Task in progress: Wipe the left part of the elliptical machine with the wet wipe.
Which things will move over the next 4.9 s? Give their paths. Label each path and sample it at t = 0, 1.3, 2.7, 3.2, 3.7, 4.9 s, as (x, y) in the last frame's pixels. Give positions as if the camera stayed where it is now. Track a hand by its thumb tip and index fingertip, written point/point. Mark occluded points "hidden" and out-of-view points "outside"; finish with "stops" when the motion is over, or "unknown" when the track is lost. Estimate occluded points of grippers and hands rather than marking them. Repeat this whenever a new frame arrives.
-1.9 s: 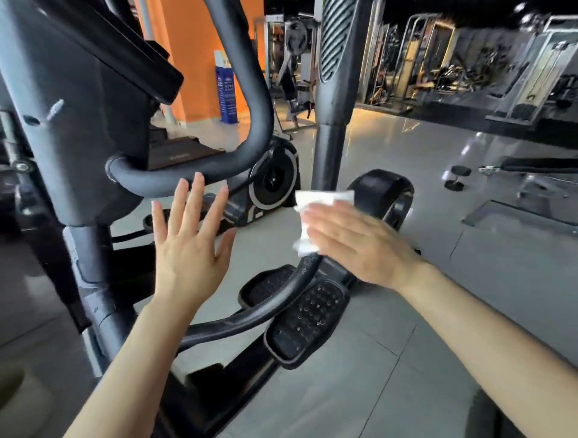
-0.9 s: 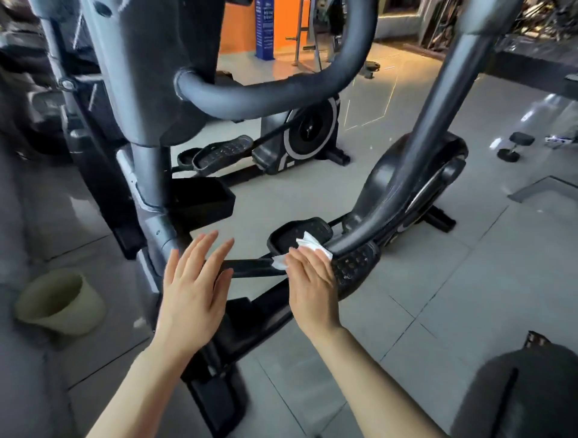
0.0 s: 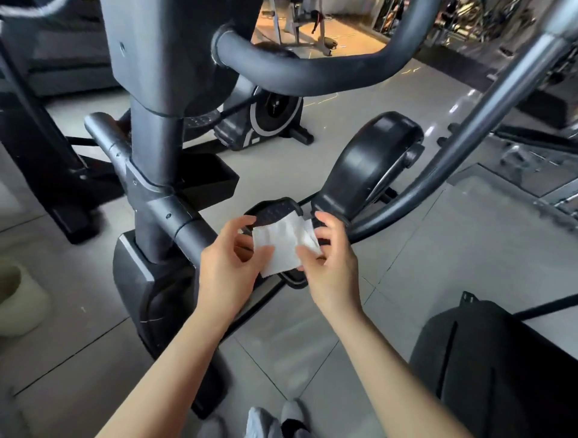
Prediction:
white wet wipe: (285, 244) (362, 226) (507, 79) (479, 96) (406, 189) (257, 245)
left hand: (266, 245)/(258, 221) (271, 252)/(273, 235) (389, 143)/(393, 123) (407, 146)/(405, 126) (360, 180)/(358, 162) (226, 273)/(222, 253)
right hand: (304, 245)/(312, 214) (311, 250)/(323, 220) (457, 116)/(460, 111) (461, 118)/(477, 92) (391, 204)/(395, 192) (267, 247)/(256, 240)

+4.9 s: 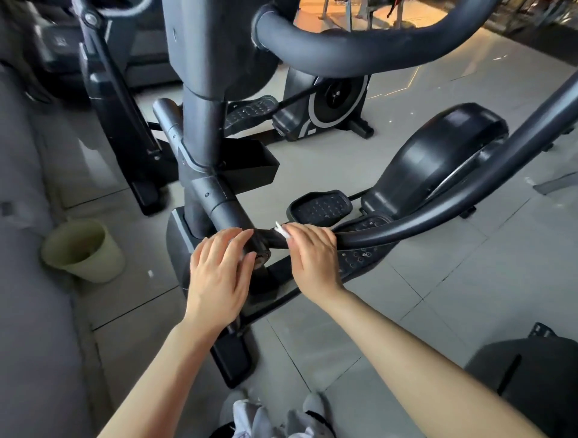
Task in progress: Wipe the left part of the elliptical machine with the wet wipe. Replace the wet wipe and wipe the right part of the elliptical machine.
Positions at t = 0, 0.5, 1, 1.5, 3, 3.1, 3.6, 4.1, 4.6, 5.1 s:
white wet wipe: (284, 231) (325, 239) (280, 240) (332, 240) outside outside outside outside outside outside
left hand: (247, 253)/(247, 234) (247, 251)/(246, 235) (247, 253)/(246, 235) (248, 252)/(247, 233) outside outside outside outside outside outside
right hand: (292, 234)/(283, 226) (332, 249)/(334, 226) (291, 248)/(286, 226) (345, 241)/(336, 226) outside outside outside outside outside outside

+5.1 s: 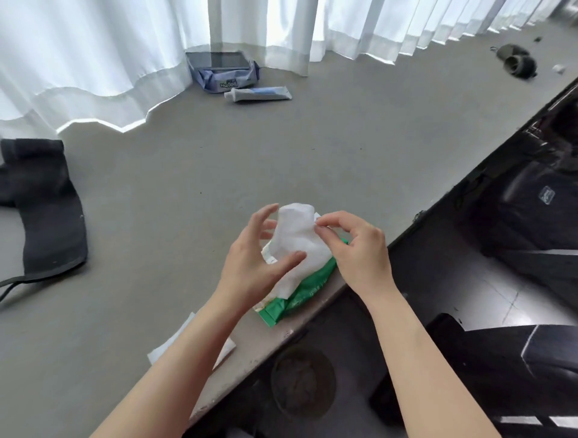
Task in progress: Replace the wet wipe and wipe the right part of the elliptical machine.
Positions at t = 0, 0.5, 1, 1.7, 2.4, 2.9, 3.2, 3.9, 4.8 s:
white wet wipe: (296, 246) (315, 275) outside hidden hidden hidden hidden hidden hidden
left hand: (304, 253)/(282, 208) (289, 225)/(299, 234) outside unknown
right hand: (317, 227)/(315, 227) (339, 270)/(357, 233) outside unknown

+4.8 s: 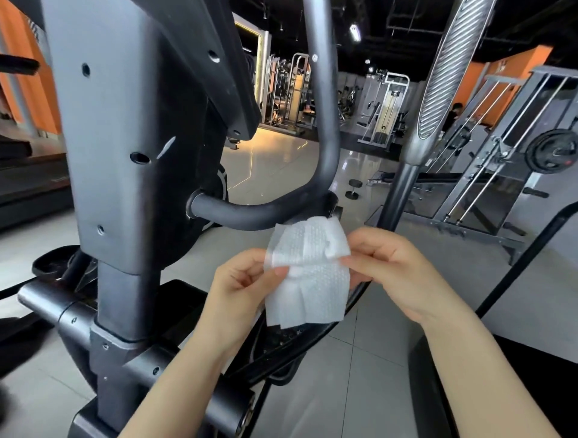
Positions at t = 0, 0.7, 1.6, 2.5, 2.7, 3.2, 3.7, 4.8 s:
white wet wipe: (307, 271) (356, 101) (315, 179) (280, 189) (217, 198) (319, 192) (286, 222) (320, 196)
left hand: (293, 269)/(295, 268) (256, 162)/(252, 142) (212, 166)/(202, 121) (175, 192)/(173, 150) (165, 189)/(165, 147) (171, 200)/(171, 164) (234, 224)/(240, 190) (241, 232)/(247, 208)
right hand: (331, 258)/(330, 262) (359, 98)/(364, 87) (321, 201)/(302, 183) (275, 209)/(262, 196) (198, 219)/(195, 207) (337, 217)/(320, 185) (298, 226)/(281, 197) (314, 227)/(316, 190)

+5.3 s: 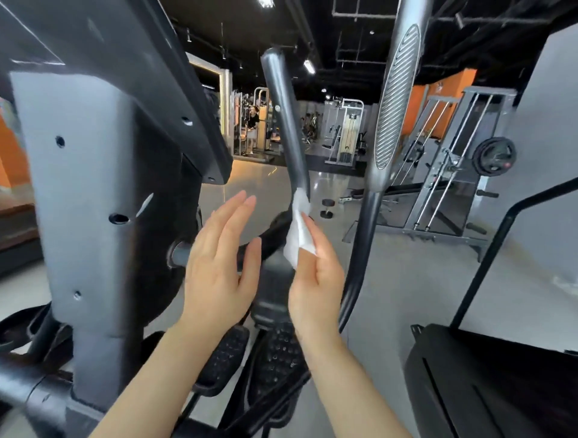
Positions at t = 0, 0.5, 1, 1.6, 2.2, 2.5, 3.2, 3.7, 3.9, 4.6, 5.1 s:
white wet wipe: (299, 231) (364, 153) outside outside outside outside outside outside (411, 44) (392, 117) (366, 193)
left hand: (252, 238)/(248, 195) (321, 146)/(317, 108) (319, 51)/(310, 18) (319, 50)/(311, 13) (322, 51)/(314, 13) (349, 20)/outside (406, 27)/outside (386, 56)/(408, 11) (380, 93)/(395, 54) (340, 192)/(338, 163) (305, 242)/(304, 216)
right hand: (307, 247)/(300, 212) (379, 172)/(371, 177) outside outside outside outside outside (429, 13)/outside (411, 73)/(413, 39) (393, 145)/(396, 119) (383, 194)/(364, 184)

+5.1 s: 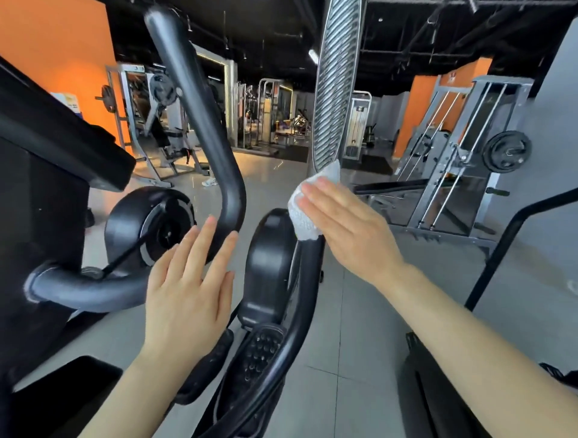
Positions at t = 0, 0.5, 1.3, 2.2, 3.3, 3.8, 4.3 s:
white wet wipe: (310, 203) (307, 224) (296, 327) (304, 290) (299, 242) (297, 287) (285, 330)
left hand: (224, 268)/(225, 233) (189, 281)/(187, 249) (280, 296)/(294, 291) (285, 266)/(275, 268) (246, 258)/(252, 236) (198, 280)/(194, 249) (187, 342)/(197, 313)
right hand: (331, 206)/(307, 192) (331, 202)/(311, 196) (298, 319)/(283, 301) (334, 246)/(331, 241) (306, 246)/(302, 215) (311, 285)/(305, 265) (303, 333)/(300, 316)

